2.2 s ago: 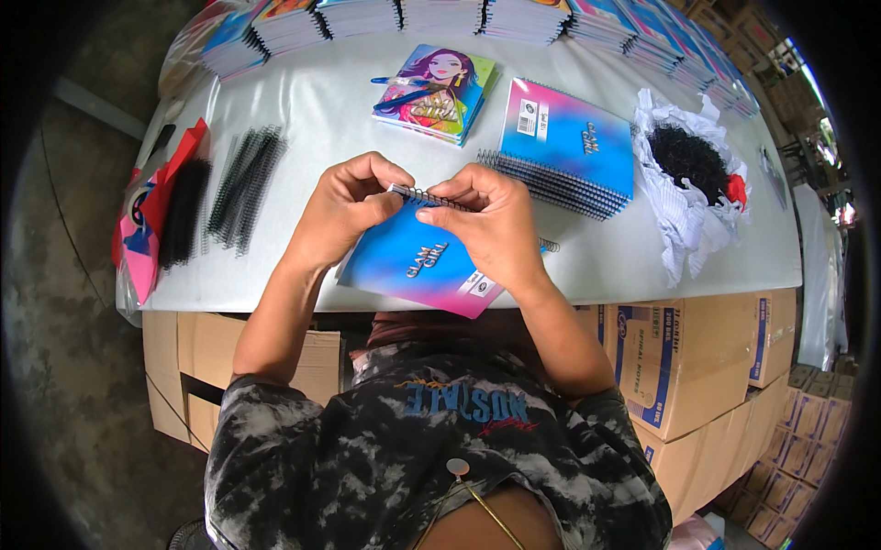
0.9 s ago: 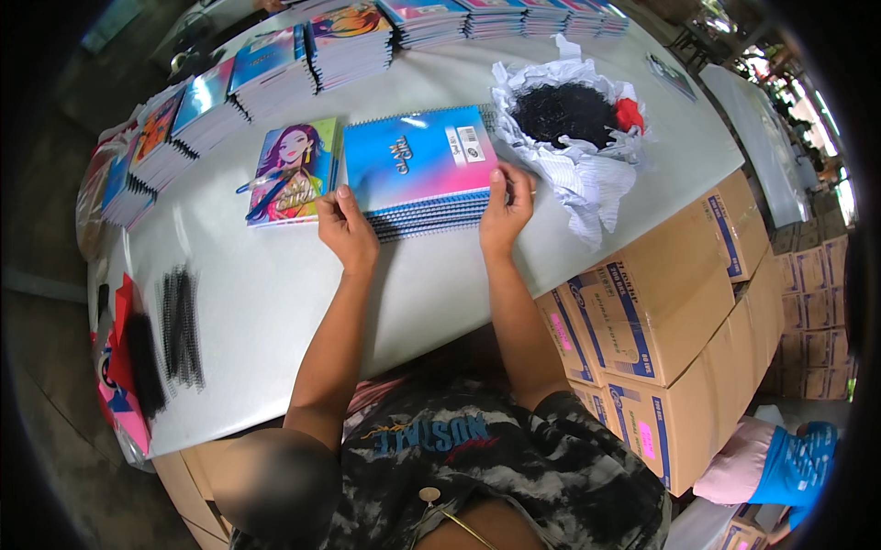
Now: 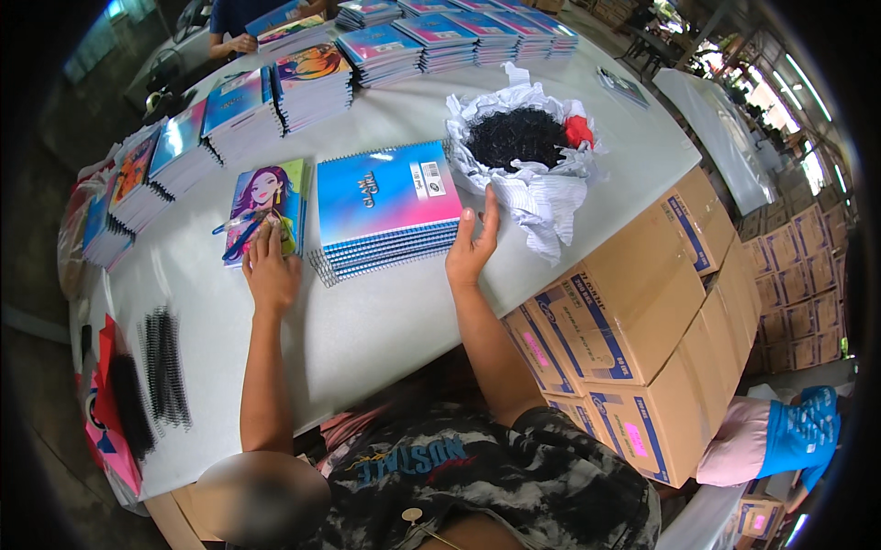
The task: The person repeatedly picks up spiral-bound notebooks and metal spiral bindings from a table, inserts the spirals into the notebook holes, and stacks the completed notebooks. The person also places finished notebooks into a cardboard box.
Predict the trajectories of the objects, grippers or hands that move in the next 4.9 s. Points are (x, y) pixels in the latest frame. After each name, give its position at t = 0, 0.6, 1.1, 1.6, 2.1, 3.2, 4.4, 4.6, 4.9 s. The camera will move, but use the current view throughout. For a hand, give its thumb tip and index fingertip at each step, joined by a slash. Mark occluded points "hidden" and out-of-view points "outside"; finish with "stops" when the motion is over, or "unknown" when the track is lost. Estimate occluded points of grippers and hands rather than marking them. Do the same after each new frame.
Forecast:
Glam Girl notebook: (267, 209) (322, 270) (317, 323) (311, 323) (308, 320) (313, 309) (307, 325) (306, 335) (294, 356)
black spiral coil: hidden hidden hidden hidden (173, 358) (218, 327) (219, 325) (191, 332) (214, 346)
left hand: (286, 252)/(277, 223) (226, 334)/(229, 299) (274, 345)/(275, 337) (181, 348)/(167, 351) (185, 346)/(178, 350) (213, 324)/(228, 333) (234, 340)/(218, 289) (283, 366)/(222, 318) (277, 375)/(192, 335)
right hand: (467, 210)/(489, 190) (407, 213)/(344, 234) (347, 314)/(336, 301) (342, 315)/(330, 302) (339, 308)/(324, 291) (346, 297)/(334, 280) (349, 320)/(326, 309) (344, 329)/(321, 320) (332, 346)/(311, 345)

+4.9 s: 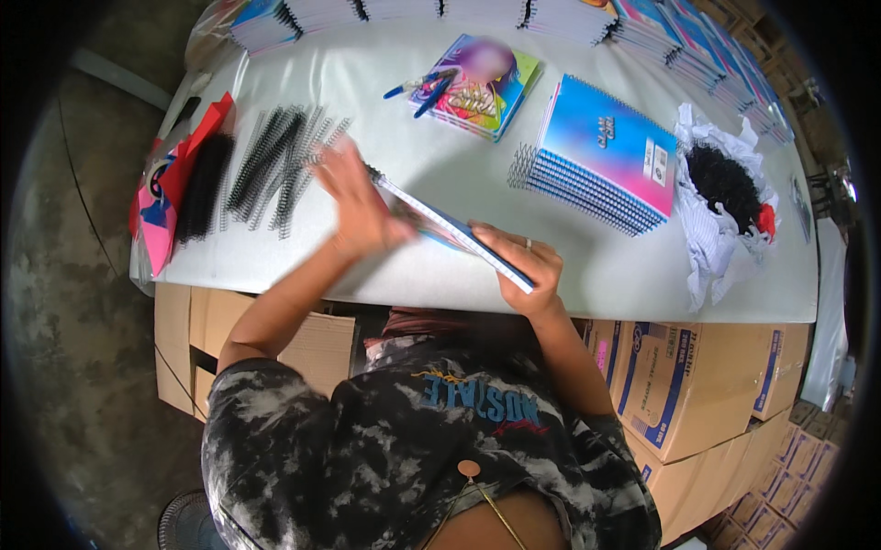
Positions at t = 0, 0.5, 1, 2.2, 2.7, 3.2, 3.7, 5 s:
Glam Girl notebook: (447, 230) (441, 242) (460, 228) (451, 200) (456, 185) (479, 245) (577, 182) (615, 141)
black spiral coil: (363, 168) (350, 186) (415, 192) (426, 173) (459, 164) (509, 191) (586, 108) (626, 102)
left hand: (415, 237)/(343, 144) (334, 213)/(271, 155) (439, 271)/(390, 180) (469, 330)/(483, 255) (478, 297)/(427, 175) (453, 180)/(461, 166) (495, 109)/(473, 55) (443, 110)/(446, 101)
right hand: (496, 245)/(481, 231) (488, 258)/(475, 243) (493, 246)/(483, 229) (461, 243)/(465, 198) (462, 327)/(453, 174) (477, 200)/(489, 185) (642, 173)/(670, 161) outside

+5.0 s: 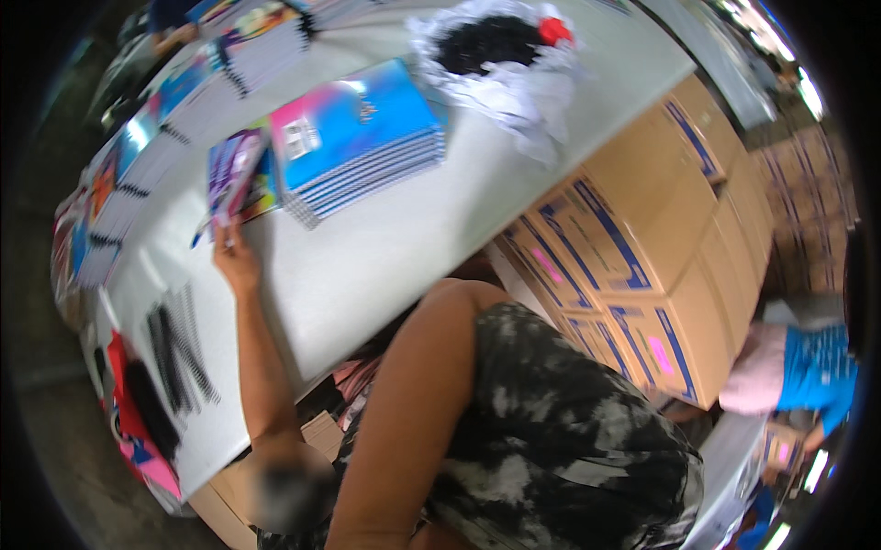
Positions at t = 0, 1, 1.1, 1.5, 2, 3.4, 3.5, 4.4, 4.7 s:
Glam Girl notebook: (237, 172) (225, 292) (256, 288) (261, 282) (254, 276) (268, 291) (270, 294) (270, 329) (277, 327)
black spiral coil: hidden hidden hidden (191, 302) (188, 331) (196, 305) (200, 305) (208, 336) (215, 334)
left hand: (232, 219)/(231, 210) (183, 365)/(158, 325) (228, 320)/(214, 294) (193, 313)/(188, 312) (180, 315)/(201, 319) (211, 314)/(195, 301) (209, 310)/(193, 293) (304, 354)/(229, 332) (271, 349)/(183, 334)
right hand: outside (285, 256)/(268, 234) (307, 271)/(293, 258) (316, 258)/(302, 246) (307, 243)/(289, 228) (330, 259)/(299, 253) (332, 261)/(301, 255) (327, 295)/(301, 296) (323, 298)/(296, 296)

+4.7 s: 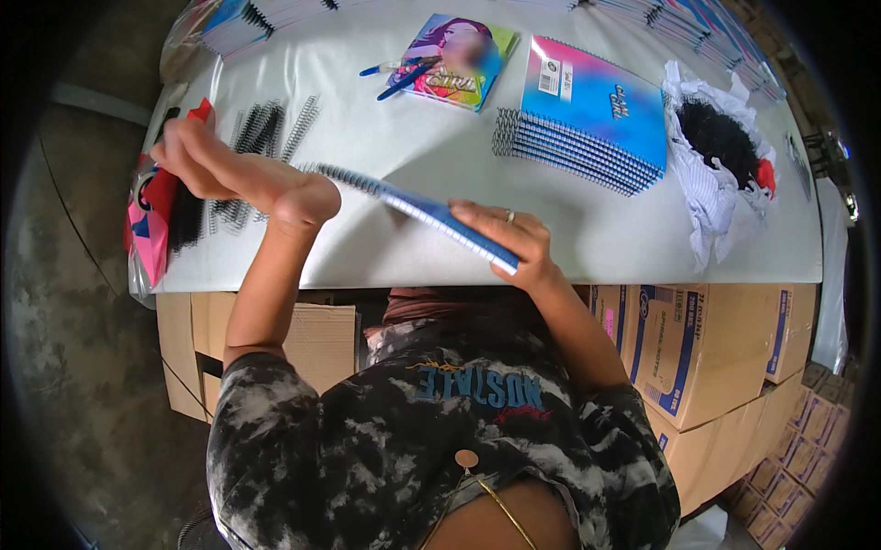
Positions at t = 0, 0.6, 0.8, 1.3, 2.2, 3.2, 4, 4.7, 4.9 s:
Glam Girl notebook: (438, 223) (433, 224) (439, 210) (439, 206) (428, 232) (587, 93) (606, 108) (598, 96) (598, 96)
Glam Girl notebook: (456, 62) (456, 62) (456, 62) (456, 62) (456, 62) (456, 62) (456, 62) (452, 61) (438, 7)
black spiral coil: (351, 180) (391, 203) (382, 171) (379, 163) (431, 159) (597, 134) (593, 147) (588, 135) (588, 135)
left hand: (393, 234)/(319, 154) (440, 266)/(410, 205) (454, 306)/(460, 252) (458, 261)/(436, 184) (379, 155)/(385, 148) (529, 65)/(506, 52) (522, 85)/(508, 99) (426, 94)/(426, 89) (379, 5)/(394, 25)
right hand: (479, 228)/(461, 207) (472, 227)/(454, 205) (483, 221)/(466, 199) (450, 224)/(445, 186) (413, 169)/(420, 167) (668, 147)/(659, 131) (651, 152)/(668, 154) (664, 167)/(692, 166) (647, 156)/(639, 124)

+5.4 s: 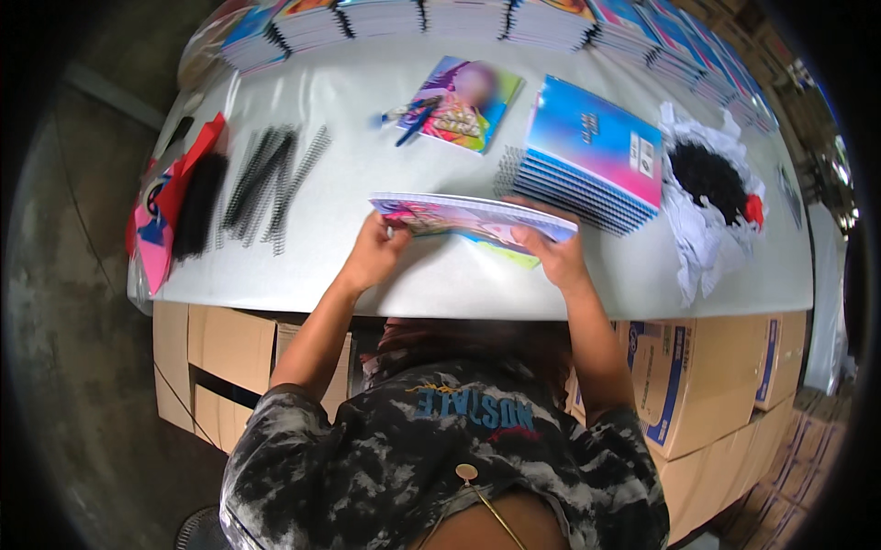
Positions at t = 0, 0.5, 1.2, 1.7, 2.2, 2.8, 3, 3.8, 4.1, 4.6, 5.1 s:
Glam Girl notebook: (471, 224) (482, 198) (479, 194) (479, 193) (481, 201) (475, 203) (468, 206) (459, 224) (443, 231) (432, 240) (441, 233)
black spiral coil: hidden (259, 169) (356, 168) (349, 178) (333, 168) (383, 149) (383, 149) (357, 138) (343, 163) (350, 189) (365, 181)
left hand: (407, 230)/(413, 213) (267, 140)/(262, 149) (381, 140)/(378, 172) (388, 133)/(383, 168) (400, 131)/(388, 147) (388, 161)/(395, 138) (389, 155)/(396, 132) (419, 254)/(397, 173) (398, 258)/(348, 165) (382, 208)/(280, 119) (405, 259)/(344, 185)
right hand: (513, 229)/(507, 209) (525, 216)/(523, 192) (527, 208)/(521, 183) (524, 210)/(520, 188) (530, 216)/(524, 193) (518, 224)/(512, 201) (515, 228)/(507, 204) (503, 243)/(495, 217) (495, 250)/(479, 221) (478, 250)/(467, 224) (487, 240)/(472, 219)

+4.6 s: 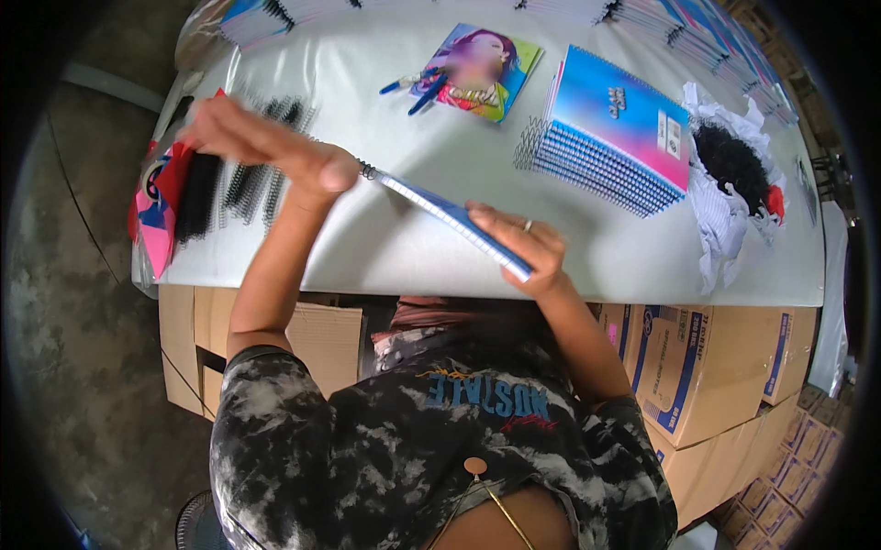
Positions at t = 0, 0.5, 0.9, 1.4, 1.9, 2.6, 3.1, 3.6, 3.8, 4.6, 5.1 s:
Glam Girl notebook: (447, 220) (458, 212) (449, 223) (453, 219) (461, 209) (455, 219) (456, 209) (459, 222) (434, 196) (468, 219) (446, 190)
black spiral coil: (358, 166) (374, 158) (385, 188) (374, 161) (410, 165) (392, 172) (382, 153) (400, 167) (407, 173) (421, 171) (432, 169)
left hand: (393, 187)/(278, 93) (419, 240)/(352, 162) (397, 209)/(294, 116) (461, 247)/(407, 157) (441, 173)/(421, 134) (452, 257)/(391, 168) (462, 291)/(435, 191) (478, 273)/(424, 141) (472, 316)/(496, 241) (500, 260)/(437, 95) (497, 287)/(505, 199)
right hand: (497, 231)/(486, 204) (506, 220)/(492, 198) (491, 234)/(474, 210) (482, 229)/(476, 205) (480, 223)/(479, 192) (475, 225)/(466, 201) (474, 224)/(470, 195) (471, 234)/(466, 202) (472, 234)/(469, 198) (463, 233)/(467, 193) (473, 225)/(475, 187)

